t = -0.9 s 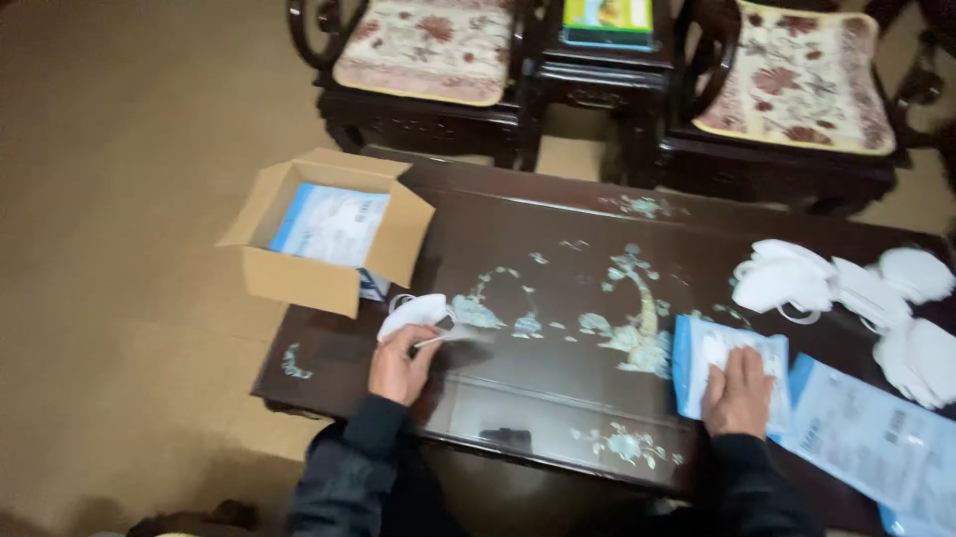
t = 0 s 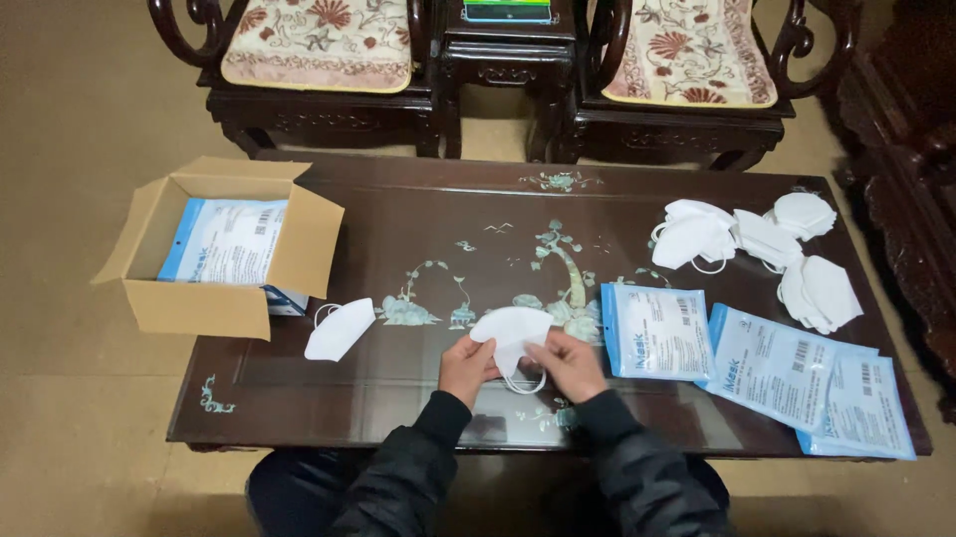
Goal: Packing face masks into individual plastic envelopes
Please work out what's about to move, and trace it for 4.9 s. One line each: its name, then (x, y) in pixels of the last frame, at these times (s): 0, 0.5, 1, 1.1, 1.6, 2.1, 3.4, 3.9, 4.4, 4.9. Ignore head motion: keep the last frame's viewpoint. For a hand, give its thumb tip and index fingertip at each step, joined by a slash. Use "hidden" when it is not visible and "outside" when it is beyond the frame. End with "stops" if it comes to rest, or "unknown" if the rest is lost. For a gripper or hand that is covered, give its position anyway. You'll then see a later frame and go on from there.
white folded face mask: (511, 331) (511, 323) (515, 359) (513, 363) (504, 343) (505, 348) hidden hidden hidden hidden
blue and clear plastic mask envelope: (656, 331) (656, 331) (656, 331) (656, 331) (656, 331) (654, 330) (547, 351) stops
left hand: (496, 340)/(494, 337) (502, 343)/(503, 343) (504, 362)/(503, 347) (503, 363)/(502, 346) (499, 335)/(495, 333) (498, 337)/(494, 334) (535, 322)/(511, 338) (536, 349)/(524, 352) (542, 335)/(534, 340) (492, 334)/(487, 333)
right hand: (526, 348)/(528, 341) (521, 345)/(522, 351) (534, 333)/(524, 337) (526, 343)/(525, 341) (551, 332)/(560, 321) (611, 335)/(629, 328) (547, 350)/(564, 315) (544, 354)/(556, 317) (540, 355)/(552, 318) (529, 353)/(544, 318)

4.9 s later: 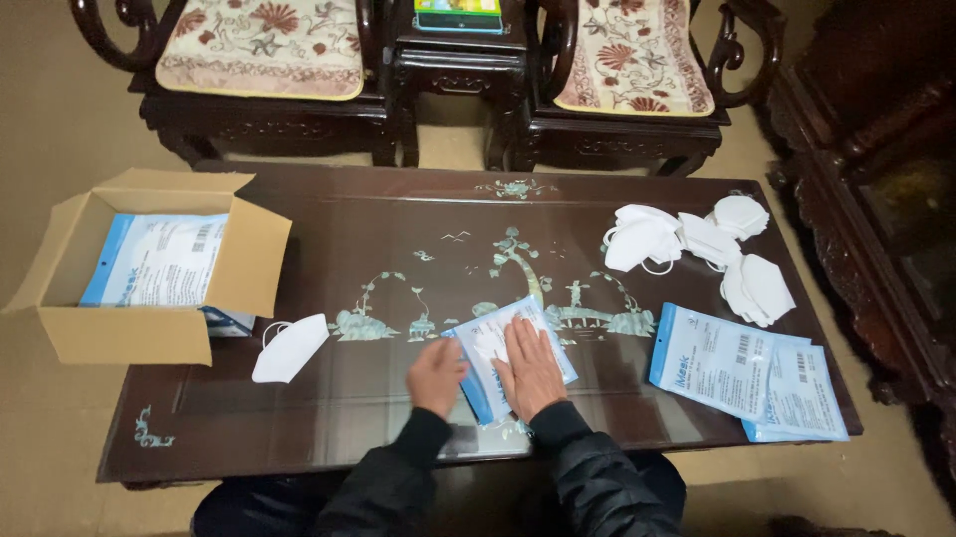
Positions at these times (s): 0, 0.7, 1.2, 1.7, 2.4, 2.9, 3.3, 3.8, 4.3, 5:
white folded face mask: (290, 349) (290, 349) (298, 345) (412, 352) (473, 351) (469, 337) (467, 345) (459, 357) (464, 359) (470, 365)
blue and clear plastic mask envelope: (509, 357) (605, 337) hidden hidden (600, 339) (600, 339) (600, 339) (600, 339) (602, 336) (514, 355)
left hand: (454, 344)/(450, 343) (381, 357)/(377, 348) (280, 368)/(251, 354) (379, 368)/(377, 363) (449, 351)/(444, 344) (459, 355)/(457, 354) (455, 366)/(458, 360) (456, 349)/(453, 343) (458, 350)/(453, 345) (461, 358)/(456, 361)
right hand: (492, 362)/(505, 326) (601, 338)/(610, 318) unknown

